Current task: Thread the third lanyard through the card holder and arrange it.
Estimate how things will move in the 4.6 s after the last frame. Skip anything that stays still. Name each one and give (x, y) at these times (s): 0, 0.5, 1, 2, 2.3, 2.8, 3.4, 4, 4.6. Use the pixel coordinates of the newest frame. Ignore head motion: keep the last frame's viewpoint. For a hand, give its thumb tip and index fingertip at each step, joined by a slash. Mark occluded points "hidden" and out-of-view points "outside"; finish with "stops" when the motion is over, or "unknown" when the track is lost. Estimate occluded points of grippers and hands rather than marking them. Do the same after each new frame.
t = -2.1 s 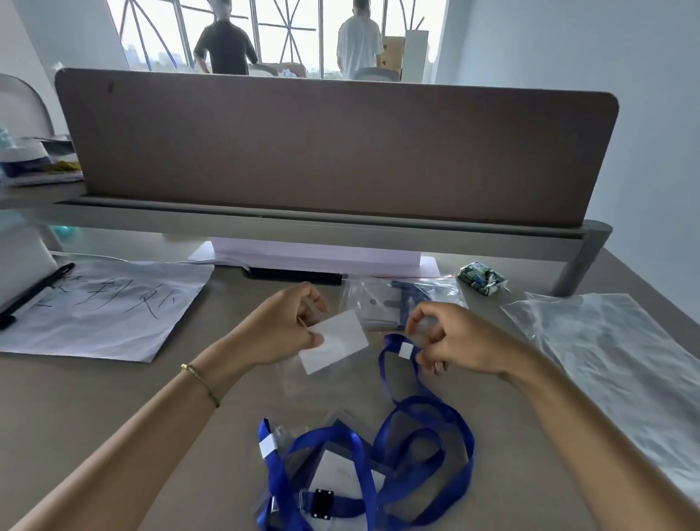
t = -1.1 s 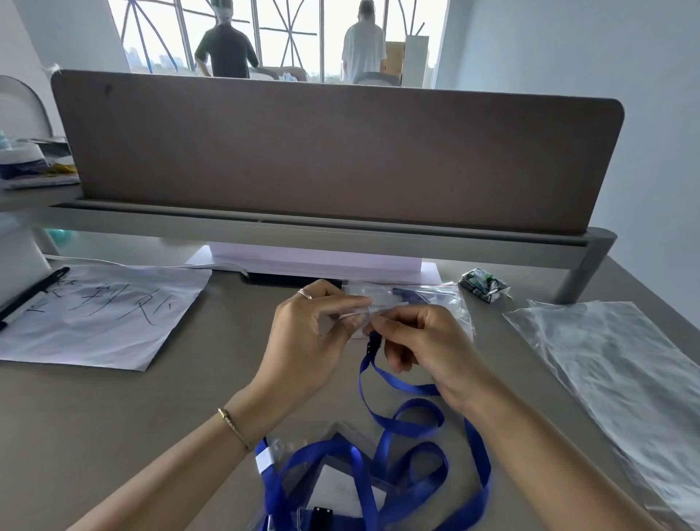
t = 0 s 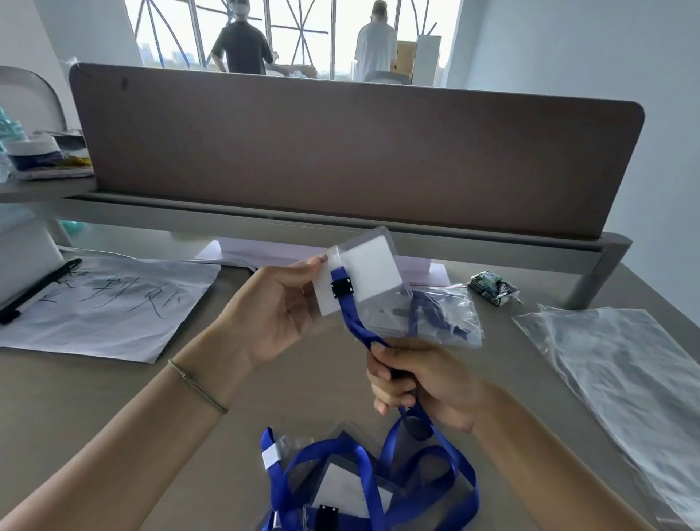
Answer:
clear card holder with white card: (363, 276) (354, 406) (347, 303) (360, 407) (342, 403) (334, 354) (346, 304) (344, 309) (356, 396)
blue lanyard: (402, 394) (419, 375) (382, 352) (340, 380) (325, 376) (312, 339) (319, 304) (318, 307) (339, 368)
blue lanyard: (322, 471) (322, 471) (322, 471) (341, 477) (358, 468) (385, 442) (370, 432) (397, 451) (397, 451)
left hand: (324, 263)/(341, 258) (365, 349)/(369, 364) (325, 273)/(334, 283) (356, 340)/(365, 358) (347, 338)/(351, 350) (330, 308)/(329, 316) (323, 281)/(331, 281) (321, 286)/(326, 279) (358, 340)/(357, 350)
right hand: (366, 349)/(386, 380) (399, 327)/(425, 352) (367, 334)/(373, 375) (375, 365)/(383, 395) (395, 410)/(393, 411) (424, 388)/(407, 371) (367, 358)/(352, 373) (401, 336)/(382, 306) (393, 358)/(415, 384)

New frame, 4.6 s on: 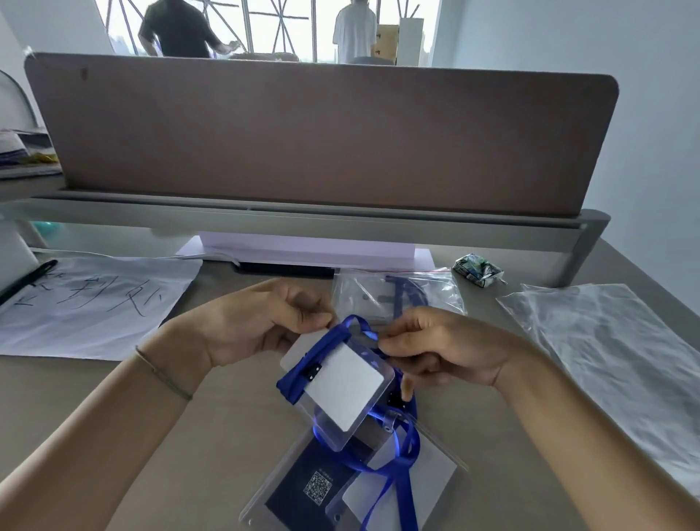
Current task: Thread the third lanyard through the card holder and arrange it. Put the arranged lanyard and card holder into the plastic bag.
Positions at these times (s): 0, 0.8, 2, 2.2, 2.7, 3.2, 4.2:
clear card holder with white card: (337, 382) (349, 295) (419, 313) (524, 336) outside outside outside
blue lanyard: (319, 356) (332, 298) (419, 310) (523, 332) outside outside outside
clear zip plastic bag: (612, 367) (612, 367) (612, 367) (612, 367) (612, 367) (618, 360) (646, 377)
left hand: (337, 327)/(337, 337) (315, 271)/(328, 277) (369, 320)/(389, 323) (437, 346)/(463, 349) outside outside outside
right hand: (374, 343)/(396, 367) (336, 316)/(345, 351) (432, 325)/(448, 363) (542, 354)/(559, 402) outside outside outside

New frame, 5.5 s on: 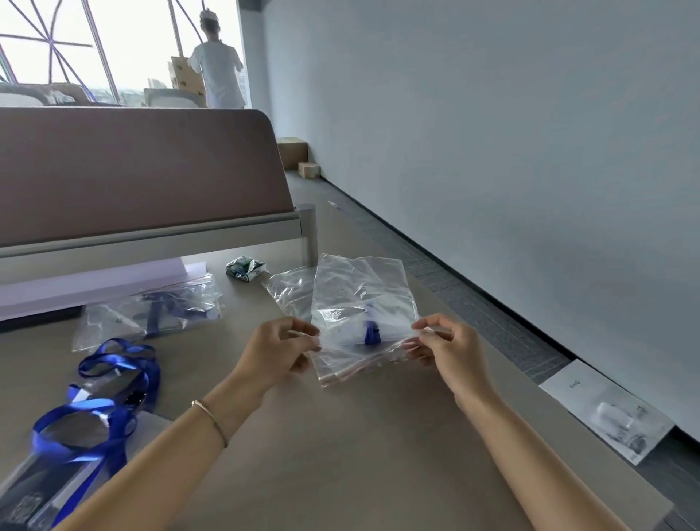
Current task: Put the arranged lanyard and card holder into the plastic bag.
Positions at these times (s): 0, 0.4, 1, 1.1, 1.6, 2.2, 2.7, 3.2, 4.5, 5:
clear card holder with white card: (366, 333) (351, 308) (299, 382) (299, 414) (302, 408) (301, 417) stops
blue lanyard: (372, 333) (351, 304) (302, 367) (301, 394) (303, 401) (311, 423) stops
clear zip plastic bag: (364, 312) (350, 311) (302, 281) (302, 287) (300, 334) (292, 340) (297, 360) (301, 376) (305, 395) (308, 376)
left hand: (316, 342)/(316, 338) (286, 272)/(293, 274) (184, 175)/(209, 173) (165, 165)/(195, 162) (199, 231)/(224, 228) (290, 364)/(291, 351) (286, 374)/(290, 370) (279, 385)/(285, 376) (281, 322)/(278, 300) (253, 301)/(263, 283)
right hand: (423, 337)/(412, 331) (413, 282)/(404, 277) (404, 206)/(386, 195) (403, 192)/(383, 181) (357, 242)/(348, 230) (305, 362)/(303, 366) (302, 371)/(303, 380) (308, 377)/(305, 373) (302, 325)/(308, 300) (281, 303)/(284, 282)

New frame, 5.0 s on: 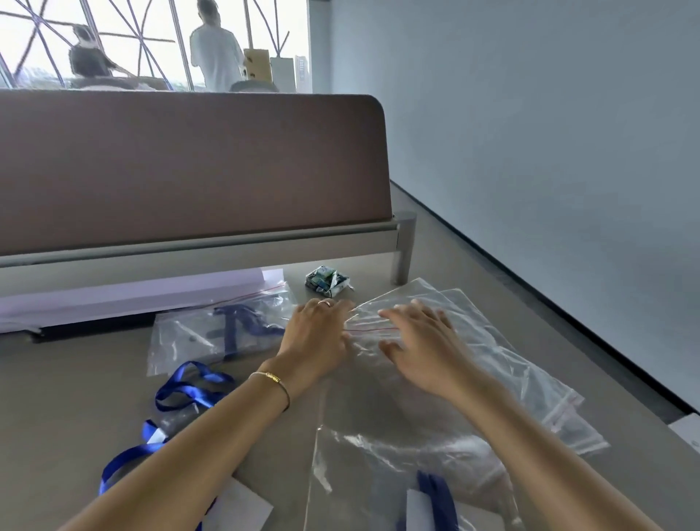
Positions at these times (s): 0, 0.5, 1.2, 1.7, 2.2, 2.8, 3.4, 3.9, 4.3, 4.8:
clear card holder with white card: (446, 512) (440, 512) (434, 510) (436, 515) (438, 518) (437, 520) (436, 523) stops
blue lanyard: (436, 501) (437, 501) (438, 502) (439, 507) (441, 510) (440, 512) (439, 515) (437, 515) stops
clear zip plastic bag: (402, 429) (396, 432) (393, 434) (393, 440) (394, 442) (393, 443) (391, 447) (389, 447) stops
left hand: (343, 330)/(353, 307) (335, 324)/(350, 306) (329, 331)/(346, 308) (333, 344)/(335, 323) (337, 342)/(348, 330) (334, 337)/(341, 338) (335, 340)/(342, 344) (344, 342)/(347, 340) (339, 337)/(344, 335) (328, 333)/(339, 334)
right hand: (378, 337)/(380, 308) (355, 328)/(346, 327) (354, 336)/(347, 337) (351, 346)/(342, 347) (352, 347)/(350, 348) (351, 347)/(349, 350) (354, 349)/(349, 349) (354, 343)/(353, 346) (368, 340)/(359, 345) (353, 339)/(355, 340)

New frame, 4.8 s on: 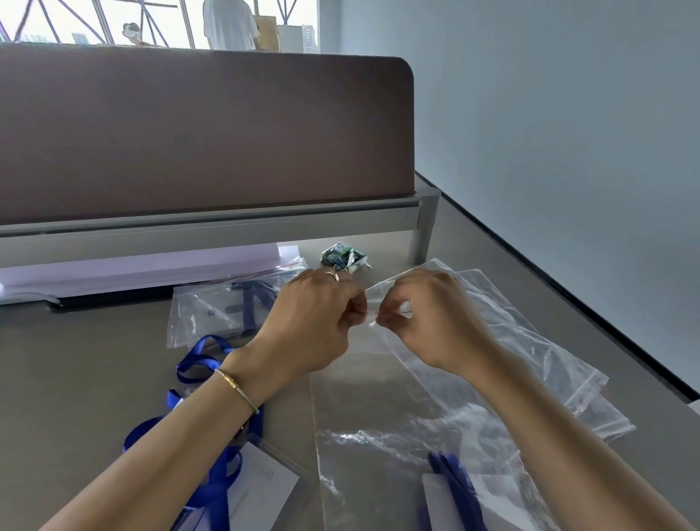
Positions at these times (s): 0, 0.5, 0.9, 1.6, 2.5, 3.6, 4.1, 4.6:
clear card holder with white card: (466, 503) (464, 503) (463, 501) (463, 502) (463, 506) (462, 528) outside (420, 427)
blue lanyard: (458, 492) (458, 492) (456, 491) (456, 492) (457, 496) (462, 530) outside (423, 425)
clear zip plastic bag: (408, 422) (404, 419) (399, 416) (399, 416) (399, 415) (417, 461) (426, 468) (412, 417)
left hand: (350, 309)/(362, 310) (351, 307)/(358, 308) (341, 304)/(346, 304) (341, 304)/(345, 304) (338, 300)/(358, 296) (441, 510)/(453, 455) outside/(448, 480) (354, 416)/(389, 402)
right hand: (376, 316)/(378, 317) (390, 314)/(394, 310) (403, 309)/(406, 306) (415, 306)/(425, 302) (437, 296)/(433, 295) (458, 503)/(446, 467) outside/(462, 498) (472, 402)/(436, 377)

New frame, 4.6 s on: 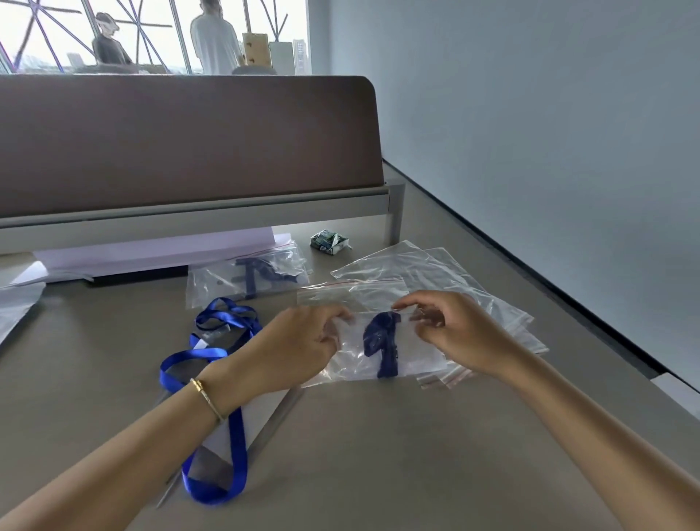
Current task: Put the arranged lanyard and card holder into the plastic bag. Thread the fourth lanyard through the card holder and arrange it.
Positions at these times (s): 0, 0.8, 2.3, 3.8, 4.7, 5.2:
clear card holder with white card: (380, 344) (371, 351) (361, 311) (245, 255) (231, 264) (231, 264)
blue lanyard: (382, 343) (375, 346) (365, 311) (248, 255) (235, 263) (235, 263)
clear zip plastic bag: (374, 337) (356, 332) (356, 308) (241, 258) (224, 267) (224, 267)
blue lanyard: (208, 372) (208, 372) (208, 372) (208, 372) (212, 394) (232, 382)
card holder with navy QR card: (168, 428) (168, 428) (168, 428) (168, 428) (177, 432) (140, 397)
left hand: (331, 336)/(357, 326) (352, 374)/(362, 327) (310, 298)/(324, 283) (196, 275)/(204, 259) (187, 482)/(195, 380) (107, 420)/(139, 344)
right hand: (419, 328)/(392, 310) (406, 360)/(373, 327) (386, 309)/(394, 293) (289, 257)/(277, 242) (237, 340)/(221, 347) (220, 324)/(202, 327)

